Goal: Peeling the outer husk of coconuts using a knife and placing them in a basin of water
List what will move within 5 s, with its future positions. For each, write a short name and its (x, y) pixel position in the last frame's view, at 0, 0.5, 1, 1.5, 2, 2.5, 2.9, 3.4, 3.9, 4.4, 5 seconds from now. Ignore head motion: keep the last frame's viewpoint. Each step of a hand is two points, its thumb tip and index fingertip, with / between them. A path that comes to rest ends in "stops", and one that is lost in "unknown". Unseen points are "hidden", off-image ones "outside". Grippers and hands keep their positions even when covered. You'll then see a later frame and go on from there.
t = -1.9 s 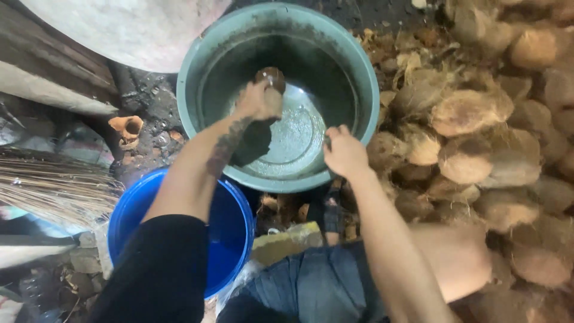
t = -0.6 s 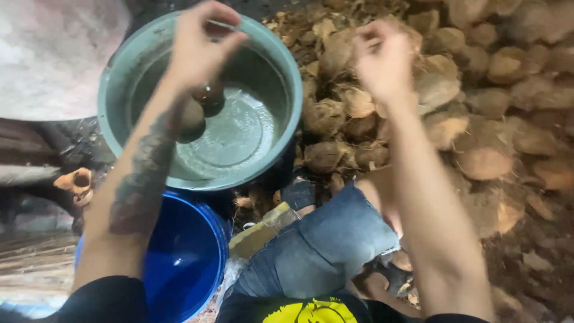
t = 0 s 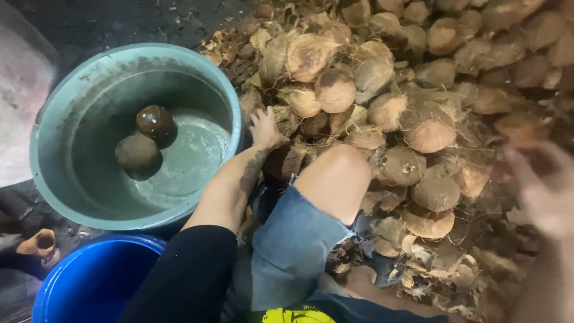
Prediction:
coconut with fibrous tuft: (309, 57) (337, 46) (402, 182) (380, 190) (378, 192) (378, 192) (387, 187) (374, 202) (376, 205) (369, 205) (381, 203)
left hand: (291, 141)/(270, 109) (350, 86)/(333, 23) (408, 190)/(431, 146) (391, 207)/(400, 169) (401, 204)/(398, 176) (398, 195)/(397, 168) (401, 181)/(391, 162) (383, 159)/(401, 186) (373, 189)/(377, 184) (367, 185)/(392, 184) (385, 219)/(405, 188)
right hand: (510, 148)/(502, 146) (461, 205)/(449, 194) (437, 202)/(443, 171) (406, 185)/(421, 173) (410, 184)/(413, 175) (407, 192)/(414, 175) (439, 181)/(442, 174) (412, 185)/(408, 180) (454, 169)/(427, 189) (488, 179)/(444, 205) (499, 184)/(452, 202)

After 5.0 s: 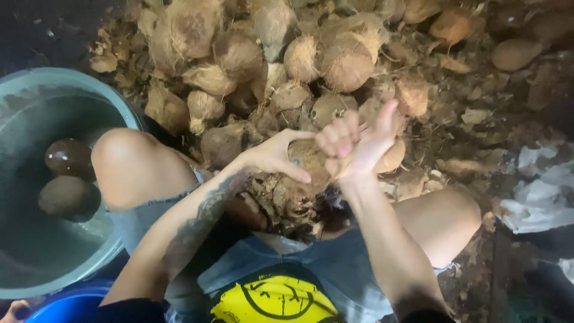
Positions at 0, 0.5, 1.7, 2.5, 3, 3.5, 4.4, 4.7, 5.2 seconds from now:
coconut with fibrous tuft: (305, 164) (313, 150) (313, 164) (278, 138) (271, 124) (263, 127) (241, 109) (253, 113) (276, 158)
coconut shell piece: hidden hidden (377, 183) (381, 174) (368, 156) hidden hidden hidden hidden
left hand: (308, 181)/(324, 140) (315, 171)/(326, 118) (295, 163)/(319, 142) (270, 119)/(274, 117) (262, 107)/(260, 108) (255, 107)/(248, 111) (221, 91)/(230, 94) (239, 95)/(243, 98) (278, 139)/(268, 140)
right hand: (398, 105)/(361, 141) (394, 106)/(354, 77) (533, 214)/(535, 192) (329, 196)/(333, 196) (329, 156)/(331, 159) (424, 175)/(426, 172) (288, 155)/(289, 151) (379, 160)/(387, 152) (372, 188)/(368, 185)

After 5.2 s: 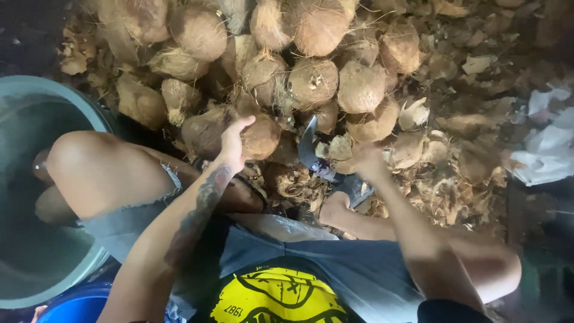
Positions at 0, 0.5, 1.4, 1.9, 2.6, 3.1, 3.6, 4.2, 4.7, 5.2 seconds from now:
coconut with fibrous tuft: (258, 137) (266, 143) (264, 132) (266, 138) (275, 139) (273, 141) (267, 139) (266, 147) (271, 144) (268, 138)
curved knife with pink handle: (309, 153) (309, 161) (308, 164) (290, 170) (292, 171) (304, 175) (312, 174) (311, 176) (313, 180) (317, 176)
left hand: (256, 117)/(249, 119) (268, 122)/(258, 130) (259, 113)/(250, 118) (257, 115)/(261, 123) (265, 117)/(262, 123) (273, 123)/(266, 123) (271, 135)/(264, 114) (272, 141)/(268, 121) (271, 129)/(269, 122) (264, 119)/(263, 121)
right hand: (366, 156)/(362, 153) (317, 183)/(325, 164) (319, 202)/(318, 201) (300, 195)/(301, 193) (296, 200)/(298, 205) (303, 199)/(304, 206) (306, 195)/(309, 205) (307, 190)/(312, 203) (308, 194)/(311, 202) (306, 196)/(309, 206)

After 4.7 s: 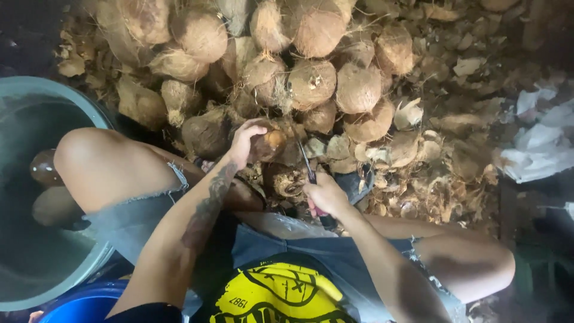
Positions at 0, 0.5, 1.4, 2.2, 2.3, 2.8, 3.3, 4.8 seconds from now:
curved knife with pink handle: (310, 174) (315, 172) (319, 161) (302, 174) (307, 176) (297, 171) (294, 174) (336, 195)
left hand: (268, 127)/(265, 120) (261, 117)/(260, 120) (261, 120)/(260, 118) (257, 122)/(260, 121) (258, 121)/(260, 120) (264, 120)/(261, 120) (268, 121)/(265, 117) (261, 123)/(257, 118)
right hand: (304, 190)/(308, 198) (303, 193)/(305, 202) (297, 199)/(296, 201) (294, 198)/(300, 201) (303, 197)/(306, 202) (298, 195)/(300, 199) (283, 206)/(289, 199) (293, 197)/(294, 195)

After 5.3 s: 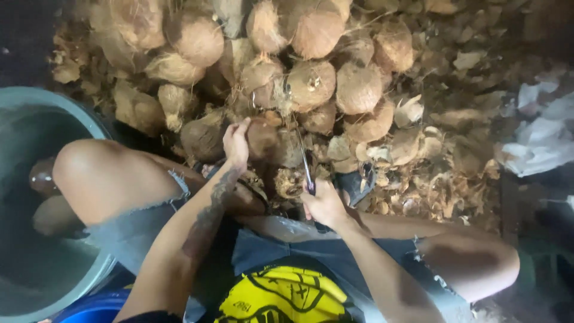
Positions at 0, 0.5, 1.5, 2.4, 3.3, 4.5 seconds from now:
curved knife with pink handle: (308, 170) (359, 200) (354, 220) (299, 173) (347, 210) (342, 215)
left hand: (252, 117)/(249, 124) (260, 118)/(261, 120) (253, 123)/(252, 133) (257, 123)/(253, 131) (260, 122)/(260, 128) (262, 125)/(264, 131)
right hand: (304, 197)/(307, 210) (288, 213)/(287, 214) (303, 210)/(303, 204) (296, 196)/(300, 206) (302, 195)/(300, 185) (307, 205)/(310, 198)

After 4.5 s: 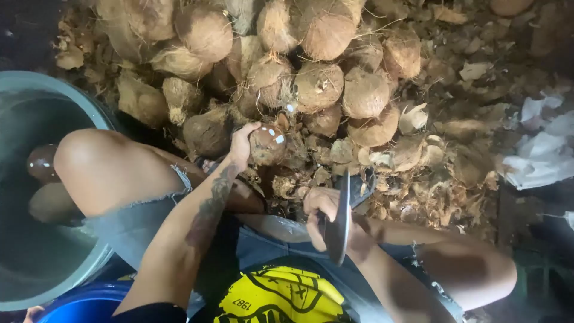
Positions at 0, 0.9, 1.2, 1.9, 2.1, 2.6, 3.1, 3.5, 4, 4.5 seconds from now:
coconut with fibrous tuft: (266, 144) (263, 129) (256, 129) (264, 131) (267, 138) (258, 119) (272, 132) (269, 134) (270, 132) (259, 125)
curved knife with pink handle: (340, 218) (313, 167) (370, 242) (317, 211) (303, 181) (305, 168) (308, 177) (328, 157) (335, 159) (313, 176)
left hand: (263, 124)/(265, 129) (251, 110)/(263, 110) (242, 108)/(259, 106) (257, 110)/(266, 114) (261, 118)/(265, 117) (242, 96)/(258, 97) (259, 110)/(270, 112) (260, 109)/(270, 110) (258, 111)/(270, 114) (241, 102)/(257, 104)
right hand: (305, 206)/(308, 199) (305, 197)/(309, 217) (307, 221)/(309, 221) (302, 214)/(302, 220) (299, 211)/(300, 217) (294, 206)/(299, 216) (301, 202)/(304, 213) (313, 184)/(311, 190) (314, 188)/(313, 184) (300, 198)/(305, 202)

